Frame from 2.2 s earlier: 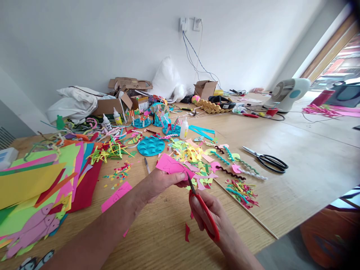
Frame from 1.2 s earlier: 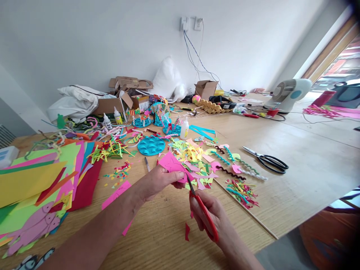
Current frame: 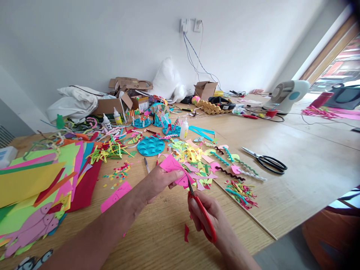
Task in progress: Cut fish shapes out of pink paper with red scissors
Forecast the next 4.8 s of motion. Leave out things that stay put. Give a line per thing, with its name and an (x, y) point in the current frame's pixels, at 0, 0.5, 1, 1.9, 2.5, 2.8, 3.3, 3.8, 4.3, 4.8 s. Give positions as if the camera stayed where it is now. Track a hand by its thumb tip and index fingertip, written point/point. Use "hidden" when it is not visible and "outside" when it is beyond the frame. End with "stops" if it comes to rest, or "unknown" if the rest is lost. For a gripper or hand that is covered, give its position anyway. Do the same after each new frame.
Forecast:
left hand: (185, 172)/(178, 180) (190, 175)/(184, 182) (189, 175)/(184, 184) (188, 179)/(183, 185) (189, 176)/(184, 184) (189, 177)/(186, 184) (189, 177)/(186, 186) (189, 176)/(185, 186) (185, 169)/(181, 175) (188, 171)/(184, 173)
right hand: (187, 196)/(194, 214) (191, 196)/(194, 215) (192, 196)/(195, 216) (193, 199)/(195, 216) (192, 197)/(195, 215) (193, 196)/(195, 216) (193, 197)/(195, 216) (196, 195)/(198, 215) (195, 193)/(199, 210) (192, 192)/(197, 211)

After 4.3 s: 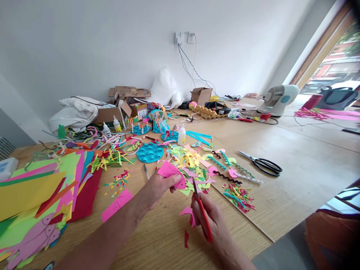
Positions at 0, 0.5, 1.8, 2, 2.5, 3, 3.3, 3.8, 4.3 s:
left hand: (182, 175)/(179, 181) (184, 177)/(181, 180) (185, 182)/(182, 187) (185, 183)/(182, 188) (186, 183)/(183, 190) (183, 186)/(182, 193) (184, 186)/(182, 193) (186, 188)/(182, 194) (187, 182)/(182, 191)
right hand: (192, 199)/(197, 215) (190, 197)/(195, 216) (187, 197)/(192, 216) (188, 198)/(193, 217) (188, 199)/(196, 218) stops

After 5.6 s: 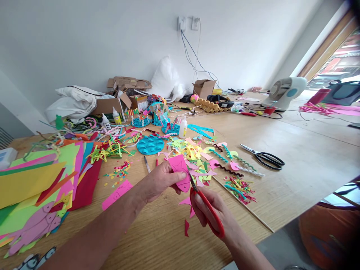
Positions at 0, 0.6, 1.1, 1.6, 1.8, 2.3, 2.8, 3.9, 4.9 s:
red-handled scissors: (204, 204) (205, 205) (204, 206) (205, 206) (204, 206) (203, 207) (205, 207) (205, 208) (203, 212)
pink paper with fish outline: (180, 170) (179, 172) (180, 173) (181, 174) (181, 174) (181, 175) (182, 175) (181, 179) (191, 179)
left hand: (192, 175)/(187, 182) (189, 178)/(184, 187) (188, 175)/(182, 185) (190, 175)/(185, 186) (189, 175)/(187, 182) (190, 177)/(182, 189) (188, 174)/(188, 181) (187, 173)/(188, 177) (192, 175)/(190, 178)
right hand: (193, 193)/(196, 210) (192, 197)/(201, 214) (189, 195)/(201, 212) (189, 197)/(201, 212) (189, 196)/(200, 213) (188, 196)/(198, 212) (189, 196)/(200, 212) (189, 198)/(203, 213) (193, 195)/(191, 211)

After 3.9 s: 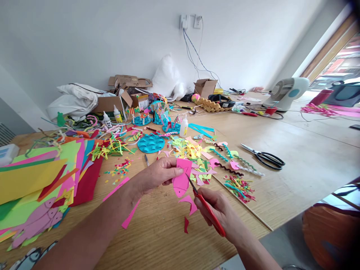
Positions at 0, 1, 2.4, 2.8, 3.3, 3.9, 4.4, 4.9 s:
pink paper with fish outline: (182, 177) (192, 177) (194, 181) (194, 182) (195, 183) (195, 185) (194, 187) (187, 183)
left hand: (187, 171)/(188, 175) (193, 173)/(191, 176) (194, 173)/(189, 183) (195, 174)/(189, 185) (194, 175)/(189, 184) (195, 176)/(190, 186) (197, 179)/(190, 187) (193, 175)/(186, 181)
right hand: (190, 195)/(203, 211) (193, 192)/(191, 208) (194, 190)/(195, 209) (194, 192)/(196, 211) (195, 192)/(195, 212) (194, 192)/(195, 212) (193, 191)/(191, 207) (197, 186)/(194, 207)

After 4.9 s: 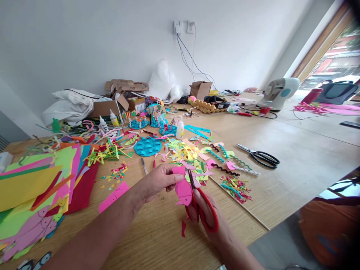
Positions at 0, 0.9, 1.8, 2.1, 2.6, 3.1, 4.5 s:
red-handled scissors: (201, 204) (197, 165) (213, 159) (215, 162) (215, 174) (209, 168) (198, 193)
pink paper with fish outline: (182, 186) (179, 180) (183, 155) (186, 155) (180, 155) (179, 155) (176, 153)
left hand: (187, 177)/(181, 183) (189, 177)/(187, 168) (188, 159)/(183, 166) (195, 159)/(191, 167) (187, 158)/(185, 165) (187, 159)/(186, 165) (187, 156)/(187, 159)
right hand: (192, 188)/(190, 209) (183, 173)/(191, 168) (195, 158)/(201, 159) (197, 160)/(203, 161) (197, 168)/(200, 169) (195, 164)/(198, 169) (186, 178)/(190, 195)

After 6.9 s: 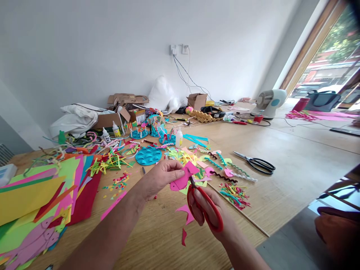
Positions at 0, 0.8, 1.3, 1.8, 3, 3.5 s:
red-handled scissors: (202, 203) (201, 203) (201, 204) (201, 203) hidden (211, 194)
pink paper with fish outline: (184, 177) (184, 180) (184, 181) (184, 185) hidden (200, 192)
pink paper offcuts: (187, 213) (187, 213) (187, 213) (187, 213) (335, 260) hidden
left hand: (188, 173)/(185, 176) (190, 173)/(189, 179) (191, 172)/(190, 181) (194, 178)/(190, 185) (334, 262)/outside (220, 190)/(212, 199)

